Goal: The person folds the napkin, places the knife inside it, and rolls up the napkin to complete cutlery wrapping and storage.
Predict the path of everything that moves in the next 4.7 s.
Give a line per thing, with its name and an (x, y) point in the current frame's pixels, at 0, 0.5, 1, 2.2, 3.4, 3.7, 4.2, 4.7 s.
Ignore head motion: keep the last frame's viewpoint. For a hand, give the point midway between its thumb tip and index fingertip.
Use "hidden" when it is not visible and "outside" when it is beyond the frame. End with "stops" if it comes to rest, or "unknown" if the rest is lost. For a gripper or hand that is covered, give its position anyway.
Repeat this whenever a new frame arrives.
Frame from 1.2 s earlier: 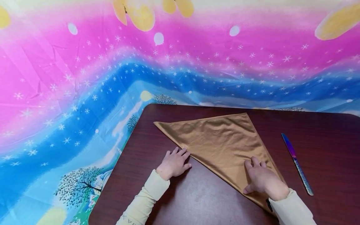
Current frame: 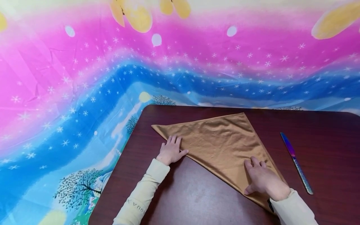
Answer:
golden-brown cloth napkin: (228, 146) (226, 150) (224, 154) (224, 156) (224, 159) (224, 162) stops
left hand: (187, 144) (185, 150) (182, 160) (181, 156) unknown
right hand: (247, 178) (249, 180) (251, 183) (248, 182) (251, 185) (256, 190) (254, 189) (251, 185)

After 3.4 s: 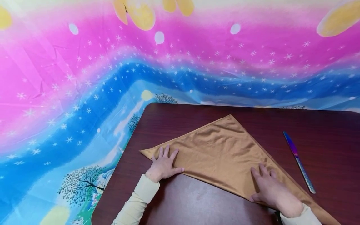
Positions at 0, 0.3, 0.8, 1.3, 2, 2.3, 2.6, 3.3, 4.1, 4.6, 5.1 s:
right hand: (253, 184) (258, 189) (256, 188) (254, 184) (254, 183) (253, 183) (252, 187) (253, 187) (268, 190) (280, 195) (282, 196)

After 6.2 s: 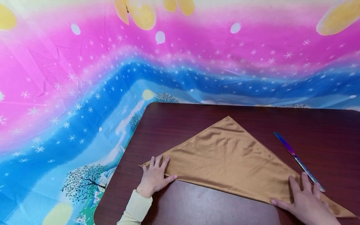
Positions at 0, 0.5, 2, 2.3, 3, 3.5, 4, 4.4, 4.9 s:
iridescent table knife: (297, 159) (297, 159) (297, 159) (298, 159) (298, 154) (291, 155) (286, 155) stops
right hand: (285, 189) (288, 182) (308, 171) (307, 169) (306, 163) (297, 163) (295, 163) (297, 163) (296, 166)

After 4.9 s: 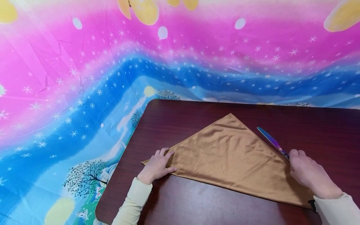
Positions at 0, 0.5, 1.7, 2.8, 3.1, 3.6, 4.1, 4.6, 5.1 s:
iridescent table knife: (286, 154) (280, 154) (269, 154) (252, 161) (250, 162) (247, 163) (244, 165) (241, 167) (238, 170)
right hand: (298, 165) (292, 163) (279, 161) (264, 166) (263, 167) (260, 168) (257, 170) (255, 172) (252, 174)

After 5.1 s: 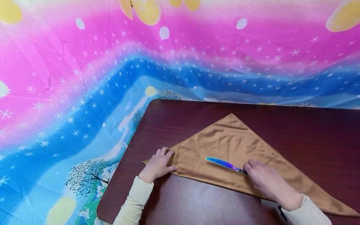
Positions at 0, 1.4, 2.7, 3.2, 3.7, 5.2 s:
iridescent table knife: (239, 170) (234, 178) (233, 181) stops
right hand: (253, 174) (247, 180) (246, 183) (245, 184) (246, 185) (251, 184)

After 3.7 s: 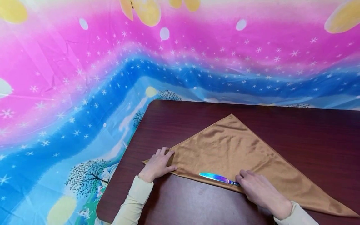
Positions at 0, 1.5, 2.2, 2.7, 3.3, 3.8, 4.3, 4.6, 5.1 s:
iridescent table knife: (232, 182) (232, 184) (232, 183) (232, 183) (232, 183) (232, 179) (231, 177) stops
right hand: (246, 185) (250, 184) (263, 178) (262, 178) (263, 176) (262, 174) (261, 173) stops

